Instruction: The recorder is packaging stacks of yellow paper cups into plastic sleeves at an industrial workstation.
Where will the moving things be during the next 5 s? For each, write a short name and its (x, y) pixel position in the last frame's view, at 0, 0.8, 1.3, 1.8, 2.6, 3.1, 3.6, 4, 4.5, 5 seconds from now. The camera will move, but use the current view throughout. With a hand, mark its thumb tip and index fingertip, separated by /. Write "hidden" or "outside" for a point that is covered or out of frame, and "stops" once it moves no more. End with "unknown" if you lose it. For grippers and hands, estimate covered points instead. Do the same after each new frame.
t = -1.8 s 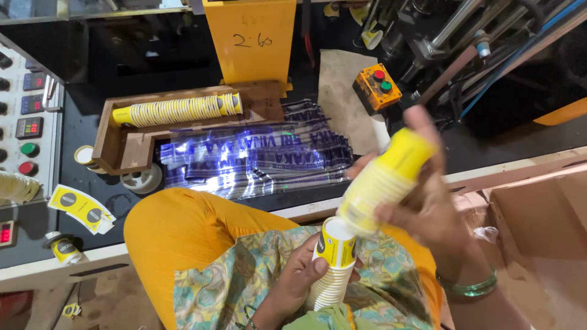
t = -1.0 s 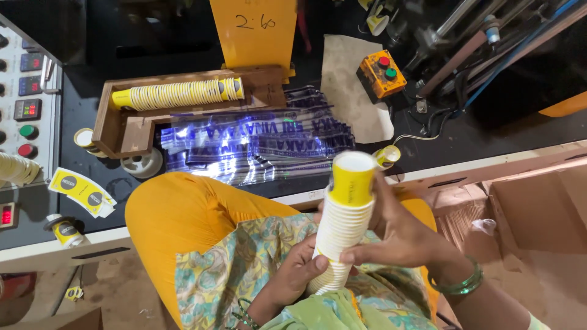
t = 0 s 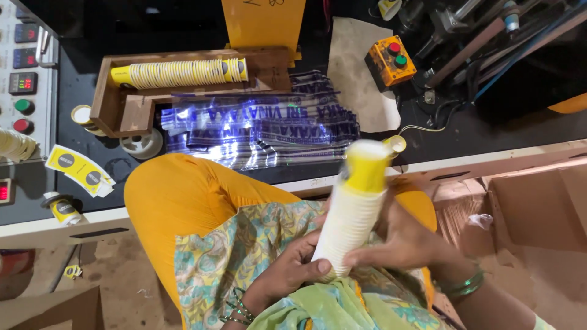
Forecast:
long stack of yellow paper cups: (179, 73) (179, 73) (179, 73) (154, 62) (163, 65) (170, 65) stops
short stack of yellow paper cups: (350, 211) (339, 216) (296, 136) (268, 65) (272, 60) (284, 60) stops
small stack of yellow paper cups: (358, 186) (344, 190) (277, 109) (242, 63) hidden hidden hidden hidden hidden hidden
clear printed plastic sleeve: hidden hidden hidden hidden hidden hidden (272, 115) (285, 128) (311, 129) (320, 87)
left hand: (328, 262)/(345, 243) (314, 286)/(328, 258) (266, 80)/(262, 51) (200, 39)/(197, 36) (246, 63)/(230, 50) (246, 64)/(232, 51) (278, 110)/(273, 84) (210, 109)/(214, 97) (268, 119)/(276, 113) (224, 72)/(226, 78)
right hand: (347, 265)/(330, 205) (334, 286)/(317, 224) (312, 188)/(315, 137) (309, 83)/(294, 49) (251, 77)/(243, 43) (276, 80)/(280, 53) (292, 111)/(297, 105) (331, 148)/(333, 136) (363, 157)/(360, 131) (430, 84)/(428, 79)

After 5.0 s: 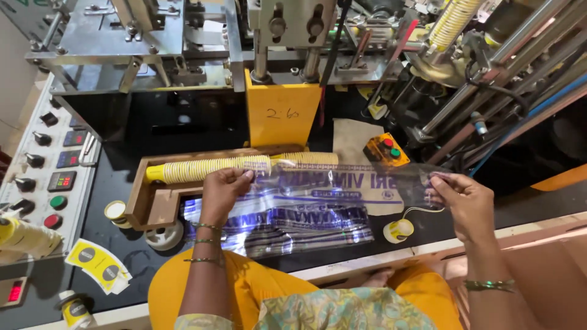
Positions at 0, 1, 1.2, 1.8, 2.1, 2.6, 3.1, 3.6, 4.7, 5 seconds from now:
long stack of yellow paper cups: (207, 170) (207, 170) (207, 170) (207, 170) (207, 170) (207, 170) (207, 170) (207, 170) (212, 177) (226, 172)
clear printed plastic sleeve: (338, 185) (299, 203) (303, 216) (318, 218) (327, 219) (304, 218) (309, 221) (304, 232) (209, 208) (214, 205)
left hand: (252, 174)/(252, 179) (283, 185)/(266, 192) (290, 193)/(271, 195) (285, 181)/(282, 183) (276, 179)/(272, 185) (271, 179)/(268, 168) (282, 186)/(286, 177) (271, 180)/(273, 182) (177, 183)/(175, 180) (182, 187)/(180, 177)
right hand: (434, 181)/(431, 177) (288, 173)/(289, 164) (282, 185)/(286, 177) (296, 186)/(300, 194) (282, 207)/(288, 210) (298, 175)/(297, 158) (290, 178)/(298, 169) (282, 204)/(288, 208) (271, 172)/(272, 171) (277, 178)/(283, 179)

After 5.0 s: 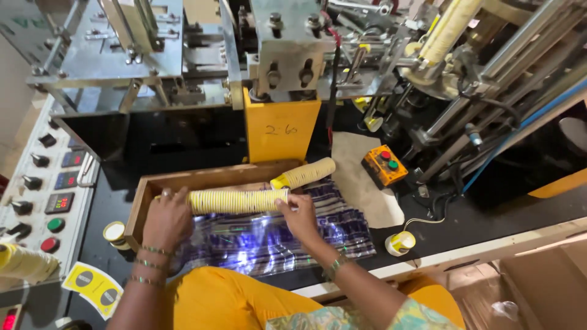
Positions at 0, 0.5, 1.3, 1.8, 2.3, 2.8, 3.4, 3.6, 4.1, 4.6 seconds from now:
long stack of yellow paper cups: (227, 201) (342, 306) outside outside outside (386, 267) outside outside outside (417, 322)
clear printed plastic sleeve: (216, 234) (287, 279) (360, 231) (374, 238) (339, 317) (384, 280) outside outside outside (391, 304)
left hand: (184, 218)/(181, 208) (296, 265)/(302, 267) (339, 202)/(332, 203) (378, 247)/(369, 240) outside outside outside/(408, 299) (381, 321)/(384, 279) (388, 316)/(396, 304) outside/(382, 327)
right hand: (278, 203)/(284, 203) outside/(356, 290) (388, 305)/(366, 244) (378, 301)/(370, 244) outside (391, 291)/(392, 259) outside outside (412, 278)/(404, 270) outside

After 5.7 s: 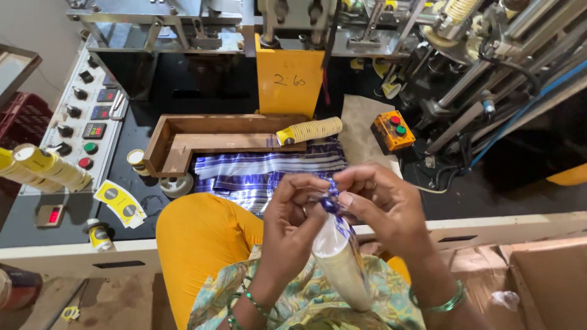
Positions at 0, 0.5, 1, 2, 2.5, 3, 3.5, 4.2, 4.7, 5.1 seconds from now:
long stack of yellow paper cups: (341, 261) (326, 260) (87, 309) hidden hidden hidden hidden hidden hidden hidden
short stack of yellow paper cups: (309, 131) (309, 131) (309, 131) (314, 125) (221, 112) (221, 112) (221, 112) (201, 109) (204, 112) (209, 116)
long curved stack of paper cups: hidden hidden hidden (470, 5) outside outside outside (300, 116) (291, 118) (299, 120)
clear printed plastic sleeve: (339, 252) (329, 253) (87, 309) hidden hidden hidden hidden hidden hidden hidden
left hand: (326, 208)/(321, 186) (323, 245)/(330, 216) (110, 303)/(107, 299) (281, 159)/(276, 151) (295, 168)/(287, 155) (291, 166)/(290, 160) (284, 141)/(273, 113) (217, 88)/(214, 87) (198, 78)/(194, 74) (273, 107)/(269, 100)
right hand: (350, 196)/(347, 184) (353, 184)/(349, 179) (351, 181)/(352, 184) (341, 132)/(346, 119) outside outside outside (259, 108)/(267, 107) (339, 107)/(350, 97) (303, 119)/(307, 103)

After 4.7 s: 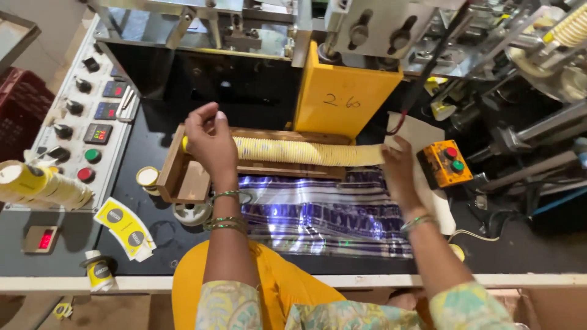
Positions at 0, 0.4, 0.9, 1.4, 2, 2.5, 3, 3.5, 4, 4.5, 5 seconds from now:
long curved stack of paper cups: (323, 154) (332, 154) (333, 152) (347, 154) (363, 163) stops
clear printed plastic sleeve: hidden hidden hidden hidden hidden hidden hidden hidden (332, 225) (337, 226) (357, 226)
pile of blue printed plastic sleeves: (316, 213) (316, 213) (316, 213) (316, 213) (316, 213) (328, 222) (328, 237) (338, 254) (334, 260) stops
left hand: (223, 114)/(219, 108) (307, 146)/(303, 137) (317, 151)/(306, 137) (317, 152)/(304, 137) (309, 156)/(304, 150) (293, 191)/(292, 187) (307, 219)/(303, 220) (294, 238)/(300, 204) (296, 234)/(294, 228) (308, 255)/(304, 233) (339, 229)/(353, 200)
right hand: (383, 150)/(396, 138) (341, 163)/(347, 144) (321, 161)/(323, 136) (322, 162)/(324, 135) (334, 202)/(340, 180) (354, 208)/(350, 187) (370, 230)/(361, 215) (376, 261)/(372, 242) (369, 242)/(375, 238) (363, 238)/(370, 232) (378, 230)/(385, 226)

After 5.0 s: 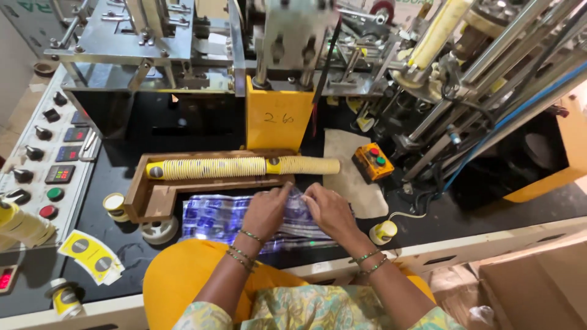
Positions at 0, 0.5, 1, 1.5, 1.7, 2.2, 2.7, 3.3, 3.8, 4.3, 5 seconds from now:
clear printed plastic sleeve: (293, 204) (287, 175) (262, 204) (261, 211) (261, 213) (135, 202) (293, 222) (335, 257) (340, 273) (313, 244) (299, 258)
left hand: (283, 212)/(289, 186) (247, 188)/(251, 188) (192, 184)/(187, 179) (189, 204)/(186, 207) (186, 196)/(179, 198) (11, 228)/(14, 231) (241, 202)/(238, 201) (297, 226)/(291, 224) (300, 237)/(288, 255) (310, 249)/(291, 256) (293, 241)/(292, 238)
right hand: (307, 200)/(311, 197) (319, 191)/(319, 175) (338, 200)/(336, 194) (329, 206)/(331, 204) (329, 205)/(331, 205) (355, 185)/(350, 184) (332, 170)/(329, 162) (313, 210)/(306, 205) (306, 222)/(306, 220) (310, 237)/(317, 233) (298, 240)/(305, 244)

